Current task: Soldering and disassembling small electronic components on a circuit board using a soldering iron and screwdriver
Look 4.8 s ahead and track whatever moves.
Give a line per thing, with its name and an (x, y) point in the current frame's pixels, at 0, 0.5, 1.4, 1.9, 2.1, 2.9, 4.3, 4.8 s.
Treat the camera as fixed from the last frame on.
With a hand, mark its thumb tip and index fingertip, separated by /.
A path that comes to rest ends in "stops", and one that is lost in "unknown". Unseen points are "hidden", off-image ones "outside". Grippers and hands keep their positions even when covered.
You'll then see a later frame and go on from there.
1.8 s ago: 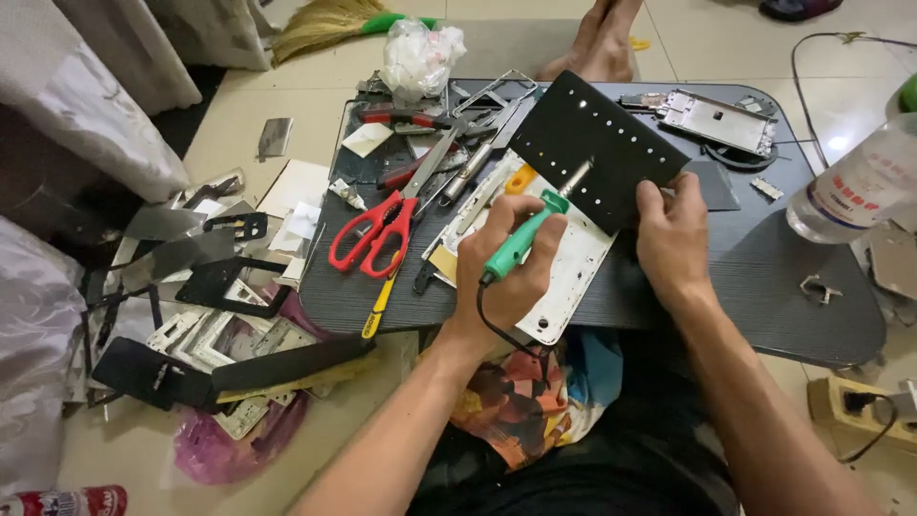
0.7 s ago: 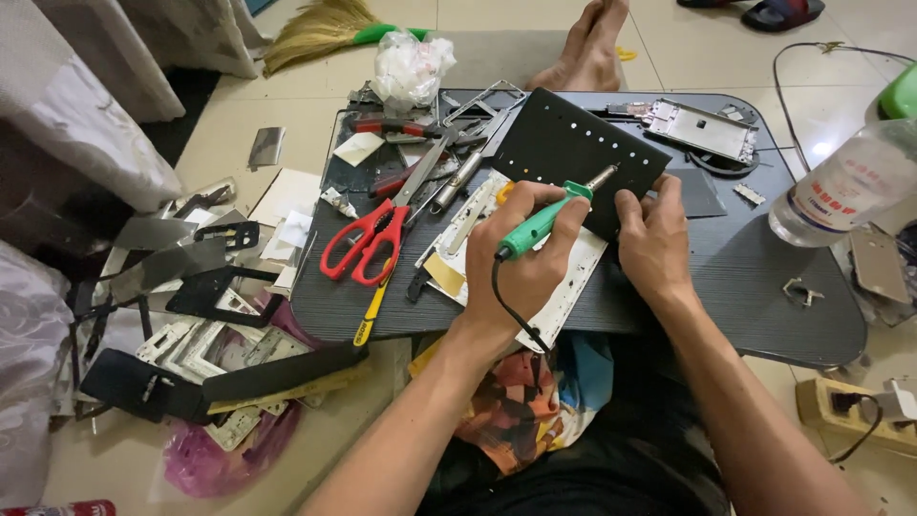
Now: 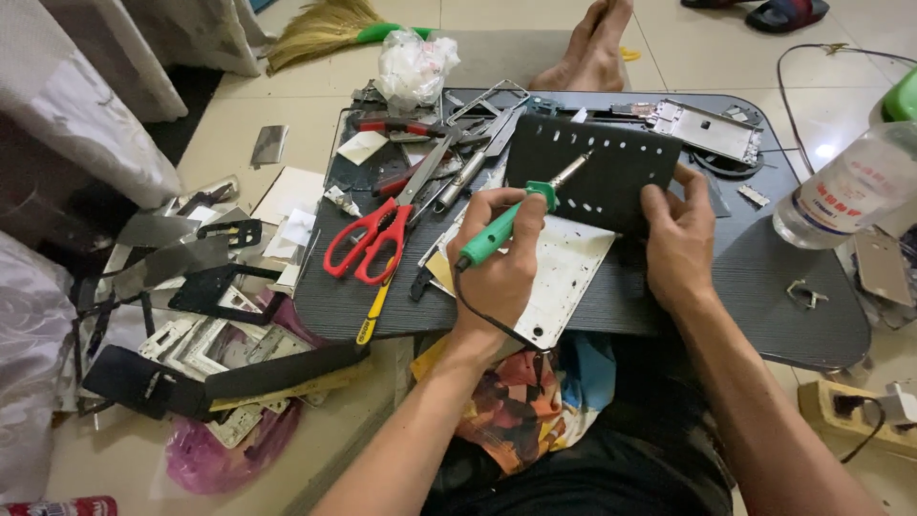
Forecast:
green-handled soldering iron: (512, 221) (502, 235) (482, 236) (480, 235) (482, 234) (491, 229) (482, 231) (480, 233)
black perforated plastic cover: (592, 173) (589, 237) (580, 224) (578, 207) (578, 203) (592, 177) (628, 157) (626, 172)
left hand: (541, 197)/(530, 198) (533, 208)/(522, 211) (506, 207)/(504, 213) (506, 207)/(504, 214) (506, 206)/(506, 214) (518, 207)/(501, 204) (504, 212)/(493, 211) (505, 214)/(496, 211)
right hand: (653, 193)/(665, 167) (638, 188)/(660, 173) (612, 225)/(651, 221) (577, 253)/(628, 251) (545, 240)/(627, 250) (557, 191)/(652, 181) (659, 193)/(676, 170) (658, 200)/(669, 181)

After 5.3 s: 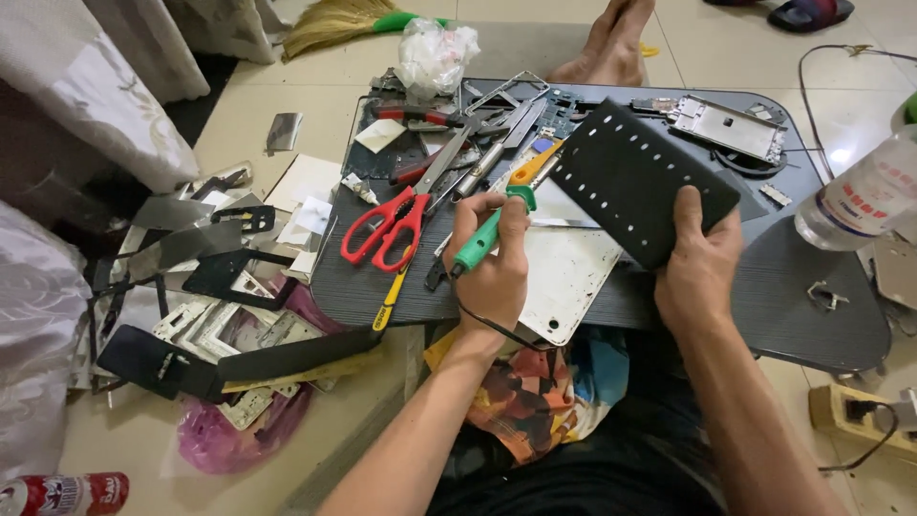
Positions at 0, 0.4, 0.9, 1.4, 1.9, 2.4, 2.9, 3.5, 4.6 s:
green-handled soldering iron: (496, 226) (506, 229) (512, 226) (507, 226) (506, 227) (515, 227) (516, 230) (537, 247) (521, 236)
left hand: (519, 200)/(510, 201) (525, 211)/(522, 214) (532, 210)/(529, 213) (526, 212)/(523, 216) (526, 211)/(523, 216) (536, 215)/(530, 219) (536, 215)/(532, 219) (563, 247)/(555, 229) (538, 255)/(550, 216)
right hand: (691, 182)/(689, 196) (673, 196)/(684, 185) (672, 198)/(691, 181) (670, 196)/(689, 181) (670, 197)/(691, 183) (662, 215)/(688, 167) (671, 207)/(683, 165) (670, 208)/(676, 165) (667, 207)/(677, 171)

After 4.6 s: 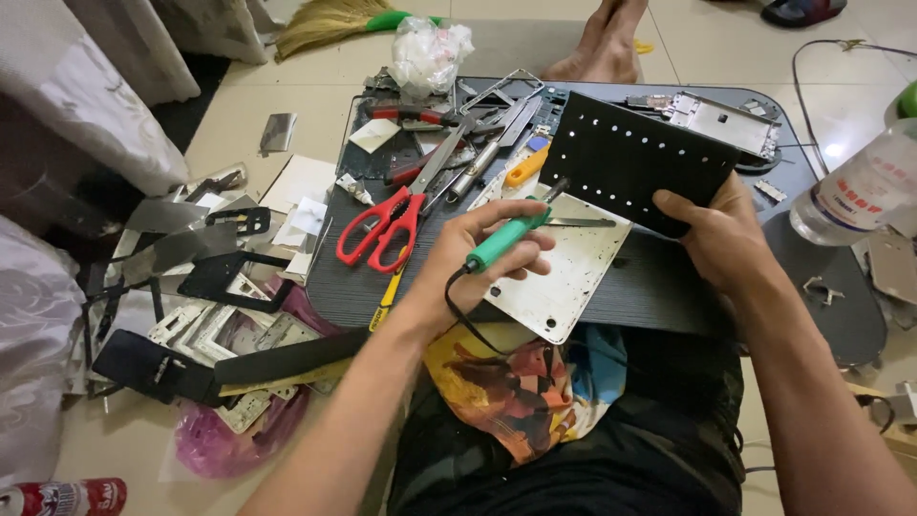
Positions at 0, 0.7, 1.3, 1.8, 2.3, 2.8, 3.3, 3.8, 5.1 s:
green-handled soldering iron: (516, 232) (522, 250) (522, 245) (525, 247) (532, 253) (529, 247) (534, 252) stops
left hand: (534, 252)/(545, 212) (528, 265)/(506, 276) (523, 253)/(507, 275) (528, 257)/(509, 273) (532, 252)/(542, 285) (523, 232)/(549, 247) (532, 241)/(552, 272) (537, 261)/(522, 282) (536, 247)/(550, 280)

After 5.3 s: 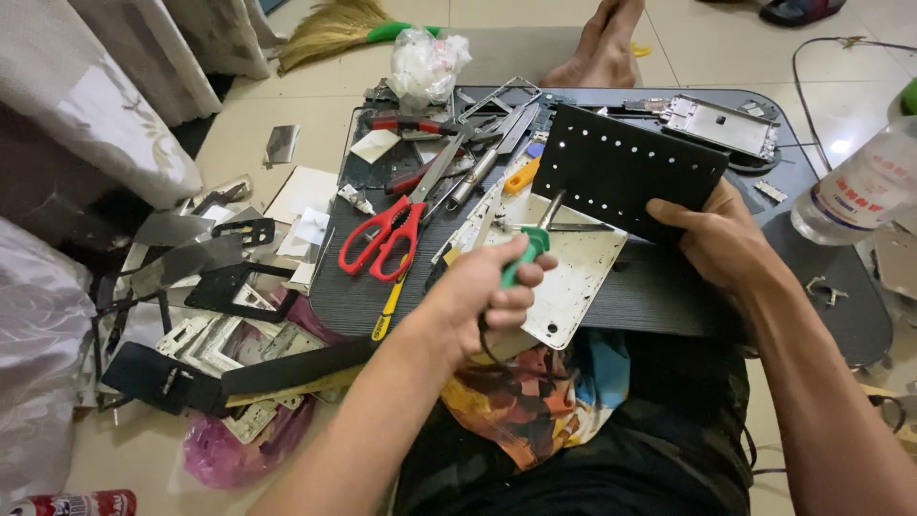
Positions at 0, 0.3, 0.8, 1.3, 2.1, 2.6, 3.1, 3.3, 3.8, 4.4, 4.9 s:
green-handled soldering iron: (527, 252) (524, 254) (524, 253) (529, 252) (524, 250) (530, 252) (527, 245) (532, 245) (524, 241) (538, 241) (548, 243)
left hand: (520, 236)/(546, 259) (529, 262)/(513, 283) (530, 262)/(511, 279) (531, 244)/(540, 282) (529, 257)/(509, 273) (530, 246)/(540, 277) (523, 229)/(545, 247) (533, 239)/(541, 272) (530, 243)/(517, 264) (546, 244)/(552, 287) (550, 250)/(557, 288)
right hand: (654, 215)/(657, 180) (654, 216)/(656, 181) (655, 213)/(657, 180) (656, 212)/(656, 175) (655, 212)/(655, 181) (658, 212)/(657, 176) (655, 213)/(655, 183) (652, 216)/(658, 183) (639, 225)/(661, 178) (636, 211)/(653, 203) (646, 202)/(669, 182)

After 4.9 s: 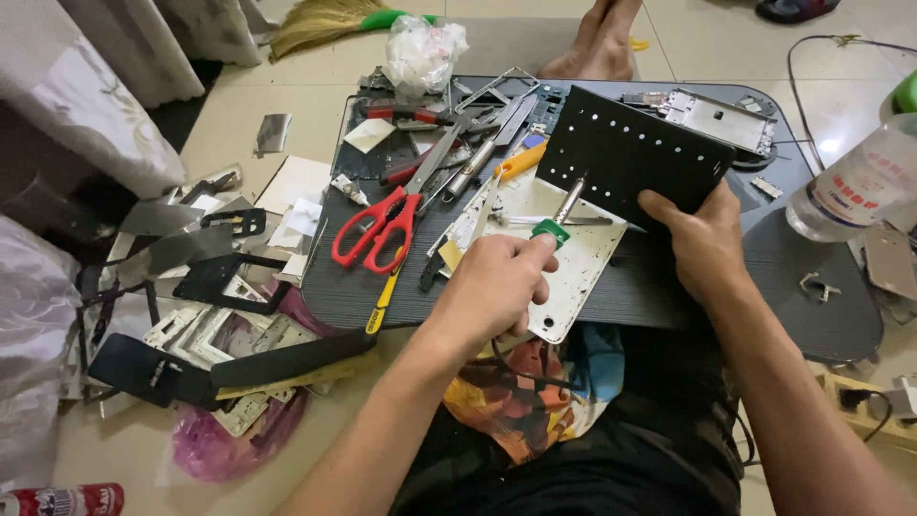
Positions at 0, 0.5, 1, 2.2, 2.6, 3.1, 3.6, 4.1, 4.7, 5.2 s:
green-handled soldering iron: (545, 239) (552, 242) (551, 240) (545, 250) (538, 252) (532, 259) stops
left hand: (546, 247)/(554, 285) (560, 253)/(558, 295) (556, 247)/(559, 284) (540, 243)/(556, 276) (529, 234)/(561, 259) (525, 242)/(560, 267) (540, 267)/(555, 293) (539, 264)/(550, 295) (531, 242)/(565, 274) (551, 266)/(538, 309)
right hand: (642, 199)/(665, 179) (640, 192)/(672, 180) (643, 197)/(668, 175) (648, 211)/(650, 195) (648, 214)/(652, 197) (644, 217)/(646, 204) (644, 214)/(641, 196) (641, 215)/(645, 202) stops

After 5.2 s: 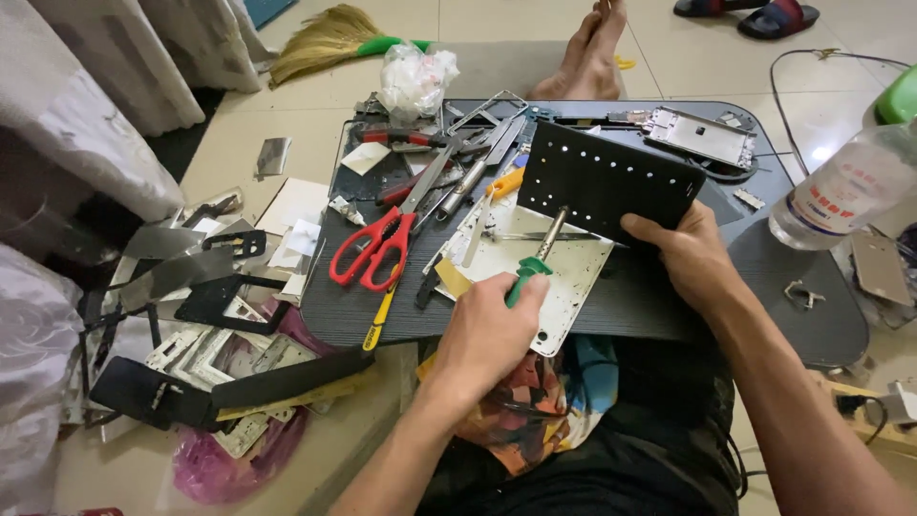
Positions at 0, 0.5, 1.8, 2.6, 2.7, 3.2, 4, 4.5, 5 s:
left hand: (541, 280)/(530, 322) (507, 255)/(537, 278) (528, 283)/(519, 307) (520, 267)/(547, 288) (529, 272)/(540, 308) (525, 263)/(558, 289) (530, 273)/(516, 294) (536, 269)/(538, 309) (526, 257)/(559, 277)

